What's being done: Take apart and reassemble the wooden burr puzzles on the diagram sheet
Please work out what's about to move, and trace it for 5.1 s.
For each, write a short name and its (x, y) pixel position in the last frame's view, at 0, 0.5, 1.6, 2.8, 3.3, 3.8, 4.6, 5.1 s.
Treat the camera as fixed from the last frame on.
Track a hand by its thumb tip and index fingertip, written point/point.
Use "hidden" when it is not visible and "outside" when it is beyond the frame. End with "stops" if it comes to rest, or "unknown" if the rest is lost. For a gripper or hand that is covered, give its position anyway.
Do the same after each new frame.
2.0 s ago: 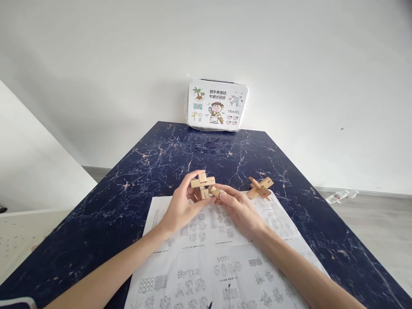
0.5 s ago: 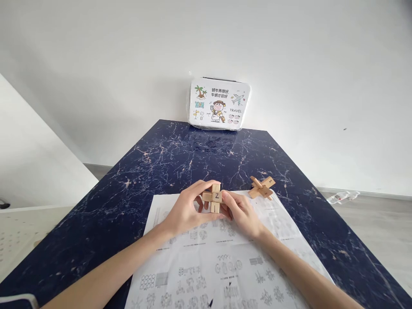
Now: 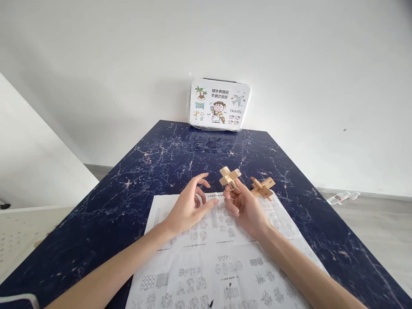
light wooden block burr puzzle: (230, 179) (239, 184) stops
left hand: (217, 200)/(211, 176) (217, 197)/(214, 187) (216, 202)/(216, 206) stops
right hand: (234, 180)/(228, 193) (233, 185)/(226, 184) (220, 196)/(221, 204) (220, 197)/(222, 204) (220, 196)/(222, 204) (220, 197)/(222, 205) (247, 179)/(237, 190) (263, 178)/(257, 187)

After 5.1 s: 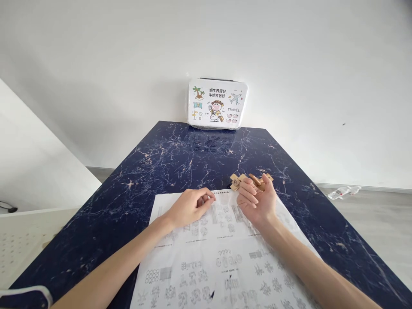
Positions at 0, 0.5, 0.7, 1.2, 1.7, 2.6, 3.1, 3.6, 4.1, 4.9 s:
slotted wooden puzzle plank marked 2: (259, 181) (264, 184) (267, 182) (271, 179) (264, 173) (214, 198) (215, 196) (215, 211) (214, 218) (213, 207)
notched wooden puzzle plank marked 1: hidden hidden hidden hidden hidden hidden hidden (222, 201) (218, 207) (214, 194)
notched wooden puzzle plank marked 3: hidden hidden hidden hidden hidden hidden hidden (213, 205) (210, 212) (208, 200)
left hand: (216, 200)/(215, 204) (215, 200)/(215, 205) (215, 200)/(215, 205) (215, 202)/(215, 207) (213, 203)/(215, 206) (203, 184)/(202, 183) (211, 190)/(209, 188) (221, 235)/(226, 193) (215, 248)/(230, 201) (223, 227)/(221, 188)
right hand: (260, 174)/(255, 183) (269, 175)/(260, 184) (273, 175)/(265, 183) (273, 176)/(268, 177) (254, 171)/(259, 184) (219, 202)/(234, 216) (217, 200)/(232, 215) (226, 214)/(244, 227) (224, 219)/(245, 231) (221, 192)/(232, 209)

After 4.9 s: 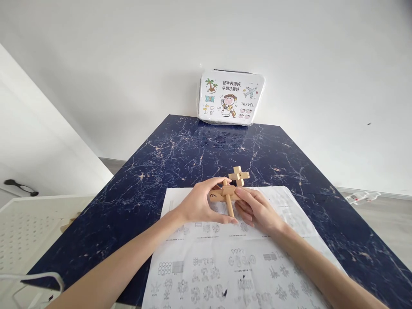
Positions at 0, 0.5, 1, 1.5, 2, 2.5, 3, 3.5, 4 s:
slotted wooden puzzle plank marked 2: (229, 203) (230, 203) (230, 200) (246, 199) (234, 198) (230, 198) (223, 196) stops
notched wooden puzzle plank marked 1: (228, 190) (229, 189) (230, 187) (240, 190) (235, 185) (232, 191) stops
notched wooden puzzle plank marked 3: (221, 196) (221, 195) (222, 194) (233, 195) (223, 191) (219, 199) (213, 201) stops
left hand: (238, 224)/(235, 184) (239, 228)/(235, 185) (240, 222)/(233, 180) (246, 233)/(237, 181) (242, 222)/(232, 181) (240, 222)/(234, 186) (236, 218)/(225, 184) (236, 216)/(226, 182) (236, 213)/(224, 181)
right hand: (236, 188)/(246, 206) (236, 187)/(249, 206) (236, 188)/(247, 209) (241, 187)/(235, 198) (237, 186)/(241, 207) (236, 191)/(240, 213) (232, 192)/(227, 203) (232, 192)/(229, 193) (234, 191)/(228, 193)

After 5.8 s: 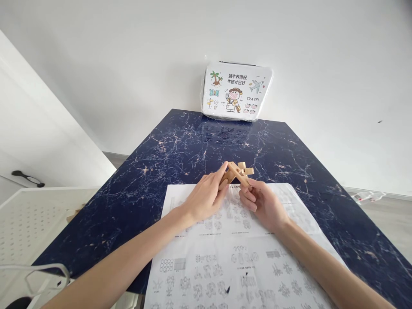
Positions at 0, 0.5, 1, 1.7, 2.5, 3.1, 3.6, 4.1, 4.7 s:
slotted wooden puzzle plank marked 2: (227, 178) (209, 161) (213, 161) (226, 175) (239, 191) (242, 190) (242, 189) (241, 191) (247, 189)
notched wooden puzzle plank marked 1: (239, 175) (229, 180) (226, 185) (226, 187) hidden hidden hidden hidden hidden
notched wooden puzzle plank marked 3: hidden hidden hidden (213, 168) (231, 187) (226, 183) stops
left hand: (228, 187)/(231, 161) (210, 164)/(216, 159) (213, 165)/(218, 162) (223, 168)/(229, 171) (237, 185)/(230, 191) (232, 179)/(222, 186) (231, 177)/(220, 186) (229, 178)/(220, 188) (231, 178)/(222, 189)
right hand: (247, 179)/(249, 195) (236, 187)/(245, 203) (230, 191)/(247, 207) (232, 190)/(241, 192) (224, 206)/(236, 173) (229, 203)/(238, 174) (227, 203)/(239, 174) (234, 200)/(237, 176) (247, 183)/(238, 173)

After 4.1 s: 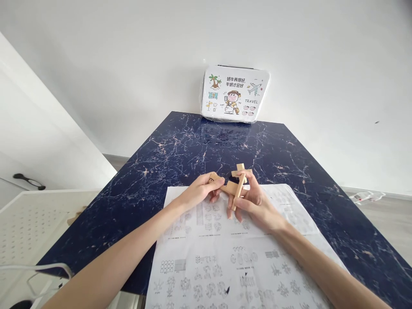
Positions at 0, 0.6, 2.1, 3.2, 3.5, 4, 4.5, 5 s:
light wooden block burr puzzle: (241, 170) (241, 170) (241, 170) (241, 174) (233, 179) (225, 183) (225, 185) (226, 180)
slotted wooden puzzle plank marked 2: (238, 192) (245, 190) (239, 205) stops
notched wooden puzzle plank marked 3: (225, 185) (227, 185) (216, 198) (215, 202) stops
left hand: (228, 179)/(219, 189) (229, 179)/(221, 191) (217, 176)/(209, 187) (219, 177)/(215, 183) (223, 177)/(219, 176) (234, 193)/(230, 178) (235, 196)/(231, 176) (230, 183)/(231, 169)
right hand: (233, 201)/(236, 177) (245, 185)/(237, 175) (237, 185)/(233, 182) (247, 172)/(244, 174) (244, 177)/(237, 179) (236, 186)/(231, 184) (235, 188)/(231, 185) (229, 193)/(232, 196)

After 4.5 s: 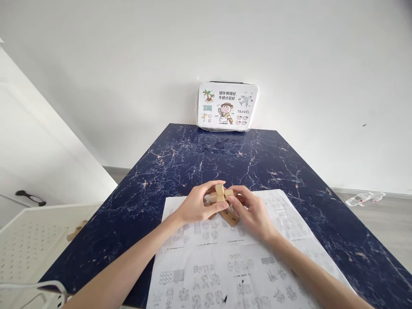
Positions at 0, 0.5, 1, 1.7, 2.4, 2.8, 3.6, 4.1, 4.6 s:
left hand: (229, 204)/(226, 184) (223, 192)/(226, 179) (228, 201)/(227, 179) (230, 201)/(227, 183) (232, 206)/(229, 189) (234, 208)/(230, 189) stops
right hand: (230, 197)/(227, 194) (225, 202)/(228, 204) (230, 196)/(228, 201) (225, 203)/(227, 208) (228, 201)/(230, 207) (231, 203)/(235, 208) (232, 204)/(228, 206) (229, 204)/(224, 205) (228, 199)/(224, 199)

